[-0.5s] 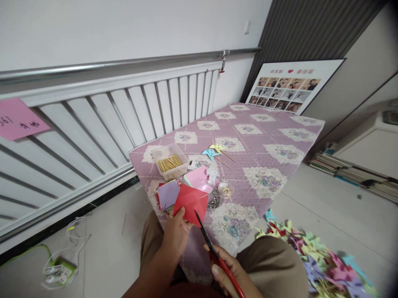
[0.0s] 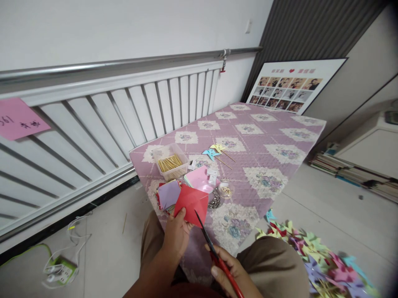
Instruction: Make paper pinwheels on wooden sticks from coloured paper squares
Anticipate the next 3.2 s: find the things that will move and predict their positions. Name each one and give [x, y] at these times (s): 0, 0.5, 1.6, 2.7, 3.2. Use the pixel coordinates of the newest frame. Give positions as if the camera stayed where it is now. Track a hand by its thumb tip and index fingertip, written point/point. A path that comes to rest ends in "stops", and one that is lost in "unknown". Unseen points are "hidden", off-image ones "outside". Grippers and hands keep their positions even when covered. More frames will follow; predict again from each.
red paper square: [192, 205] [192, 205] [186, 202] [206, 225] [208, 218]
red-handled scissors: [216, 256] [215, 255] [216, 258] [232, 229] [234, 230]
left hand: [187, 208]/[185, 204] [187, 208]/[186, 204] [181, 204]/[178, 201] [191, 225]/[197, 220] [205, 224]/[202, 222]
right hand: [212, 267]/[203, 246] [211, 266]/[202, 247] [219, 274]/[208, 248] [216, 224]/[218, 214] [218, 223]/[221, 216]

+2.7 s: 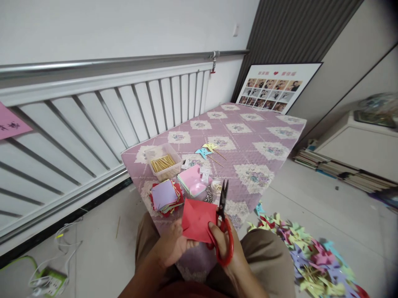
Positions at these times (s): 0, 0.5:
left hand: [184, 222]/[190, 217] [198, 220]/[195, 218]

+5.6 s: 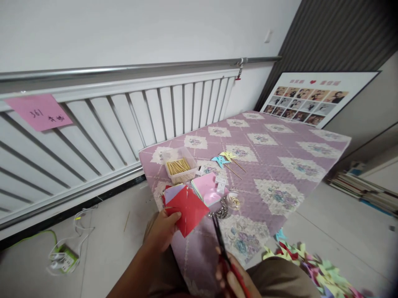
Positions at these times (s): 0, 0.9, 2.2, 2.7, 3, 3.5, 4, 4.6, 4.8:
red paper square: [187, 209] [199, 224] [185, 205] [189, 209] stops
red-handled scissors: [226, 258] [223, 234] hidden hidden hidden [209, 260] [209, 260] [209, 260] [213, 257]
left hand: [183, 212]/[184, 209] [189, 237]/[193, 234] [187, 210]/[185, 212] [192, 213]/[191, 210] [193, 213]/[191, 214] stops
right hand: [229, 269]/[218, 249] [206, 228]/[209, 223] unknown

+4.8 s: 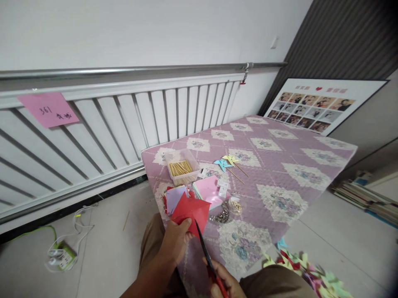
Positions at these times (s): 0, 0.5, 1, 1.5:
red paper square: [191, 214] [191, 220] [204, 249] [215, 235]
red-handled scissors: [215, 262] [223, 257] [232, 251] [243, 250]
left hand: [193, 217]/[191, 217] [187, 223]/[190, 216] [203, 232]/[208, 233] [211, 245]/[211, 238]

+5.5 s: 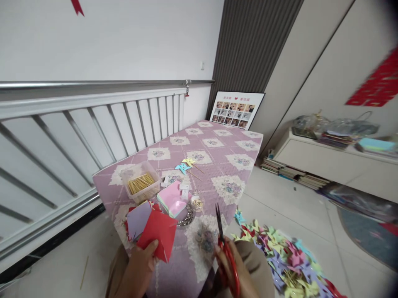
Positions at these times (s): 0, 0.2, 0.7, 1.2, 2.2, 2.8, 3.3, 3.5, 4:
red paper square: [158, 234] [172, 248] [169, 250] [167, 250] [169, 253] [163, 247] [160, 244] [163, 241] [165, 239]
red-handled scissors: [225, 247] [222, 227] [210, 217] stops
left hand: [163, 242]/[159, 238] [174, 251]/[170, 251] [170, 252]/[169, 255] [167, 253]/[167, 248] [168, 254]/[168, 246] [161, 247]/[161, 238] [158, 244]/[159, 239] [160, 240]/[160, 234] [162, 241]/[162, 235]
right hand: [216, 247]/[215, 237] [218, 230]/[220, 221] [210, 221]/[213, 215] [191, 231]/[190, 224] [181, 244]/[179, 235] [183, 243]/[183, 244] [177, 254]/[175, 254] [176, 256]/[172, 246] [176, 255]/[172, 249]

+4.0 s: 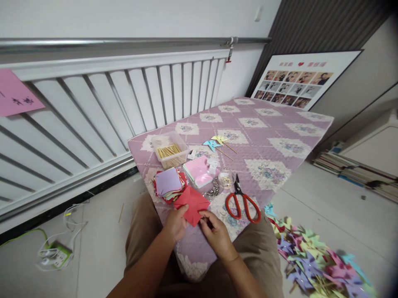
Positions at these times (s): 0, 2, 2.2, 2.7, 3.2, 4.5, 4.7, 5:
red paper square: [192, 204] [193, 204] [193, 204] [201, 215] [205, 215] [202, 210] [202, 209] [194, 210]
left hand: [190, 204]/[189, 200] [196, 207]/[195, 206] [195, 207]/[193, 205] [197, 217]/[198, 218] [200, 217]/[201, 218] [204, 215]/[202, 213] [205, 214]/[202, 212] [196, 210]/[193, 208]
right hand: [202, 220]/[198, 214] [201, 211]/[202, 216] [212, 208]/[213, 205] [205, 214]/[203, 208] [205, 216]/[206, 200] [203, 211]/[207, 207] [203, 212]/[206, 207] [209, 212]/[209, 209]

